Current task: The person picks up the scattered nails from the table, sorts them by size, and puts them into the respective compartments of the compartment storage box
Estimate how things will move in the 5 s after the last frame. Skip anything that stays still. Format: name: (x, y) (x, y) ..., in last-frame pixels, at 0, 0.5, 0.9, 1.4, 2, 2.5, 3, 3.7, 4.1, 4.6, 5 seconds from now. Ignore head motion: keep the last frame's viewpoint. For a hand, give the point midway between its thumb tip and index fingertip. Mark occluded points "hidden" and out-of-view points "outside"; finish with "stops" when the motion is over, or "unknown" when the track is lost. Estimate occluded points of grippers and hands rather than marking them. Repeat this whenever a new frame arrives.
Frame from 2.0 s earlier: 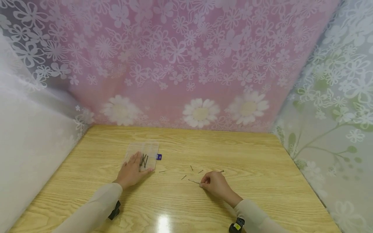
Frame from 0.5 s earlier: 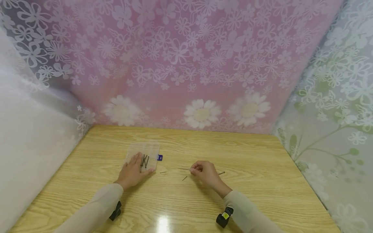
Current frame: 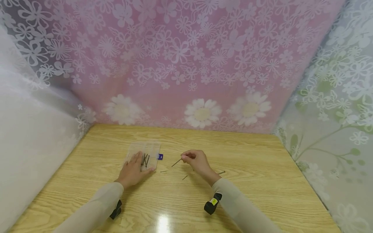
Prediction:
long dark nail: (177, 162) (168, 157) (160, 154) (154, 154) (149, 156) (147, 158) hidden hidden hidden hidden hidden
right hand: (185, 156) (175, 150) (168, 148) (162, 147) (156, 149) (156, 152) (169, 156) (203, 164) (220, 168) (230, 171) (231, 172)

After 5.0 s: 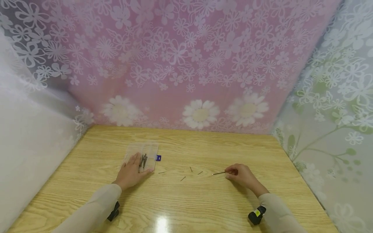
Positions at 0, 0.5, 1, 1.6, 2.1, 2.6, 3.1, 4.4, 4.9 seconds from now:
long dark nail: (220, 173) (218, 174) (218, 174) (217, 170) (205, 163) (186, 159) (172, 155) (151, 155) (148, 157)
right hand: (229, 173) (227, 172) (228, 172) (226, 169) (214, 162) (195, 157) (181, 153) (159, 151) (156, 152)

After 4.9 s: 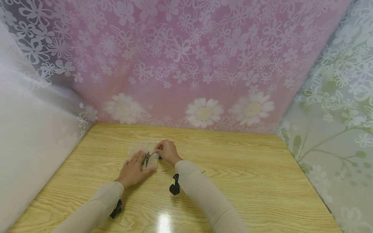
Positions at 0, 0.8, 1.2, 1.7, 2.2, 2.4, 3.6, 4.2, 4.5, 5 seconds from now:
short dark nail: (164, 171) (164, 171) (164, 171) (164, 171) (164, 171) (164, 171) (164, 171) (160, 160) (156, 158) (153, 159)
right hand: (159, 150) (155, 151) (157, 150) (174, 154) (179, 164) (176, 167) (170, 170) (166, 160) (161, 159) (161, 160)

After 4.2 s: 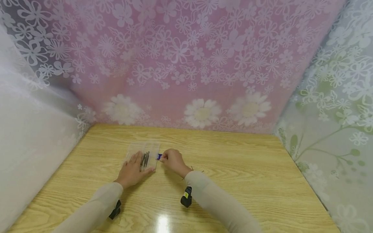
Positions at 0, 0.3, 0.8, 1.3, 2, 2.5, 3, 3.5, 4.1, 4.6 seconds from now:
short dark nail: (159, 160) (154, 158) (152, 160) (153, 165) stops
short dark nail: (192, 168) (192, 168) (192, 168) (192, 168) (192, 168) (192, 168) (193, 168) (193, 168) (191, 167) (182, 162)
right hand: (164, 160) (160, 159) (159, 160) (163, 158) (188, 161) (197, 168) (197, 170) (198, 170) (198, 169) (187, 163)

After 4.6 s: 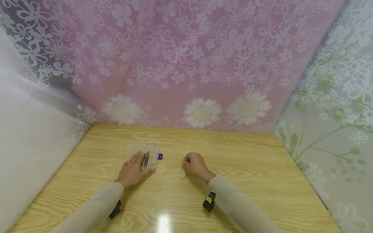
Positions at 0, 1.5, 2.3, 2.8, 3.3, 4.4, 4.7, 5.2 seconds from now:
short dark nail: (182, 162) (154, 163) stops
short dark nail: (184, 177) (184, 177) (184, 177) (184, 177) (184, 177) (180, 173) (172, 167) (161, 162)
right hand: (186, 163) (158, 162) (178, 168) (189, 172) (190, 175) (186, 172) (179, 166) (167, 163)

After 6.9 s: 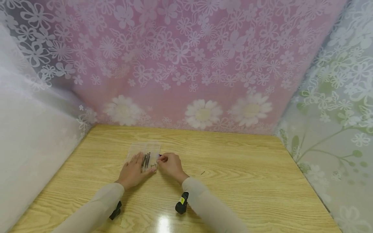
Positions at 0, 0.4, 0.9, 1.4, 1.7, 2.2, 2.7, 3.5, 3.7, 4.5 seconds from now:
short dark nail: (202, 173) (202, 173) (202, 173) (202, 173) (202, 173) (202, 173) (191, 172) (168, 166) (164, 163) (155, 162)
right hand: (162, 161) (175, 162) (195, 162) (209, 166) (208, 171) (208, 171) (198, 170) (174, 165) (170, 164) (161, 162)

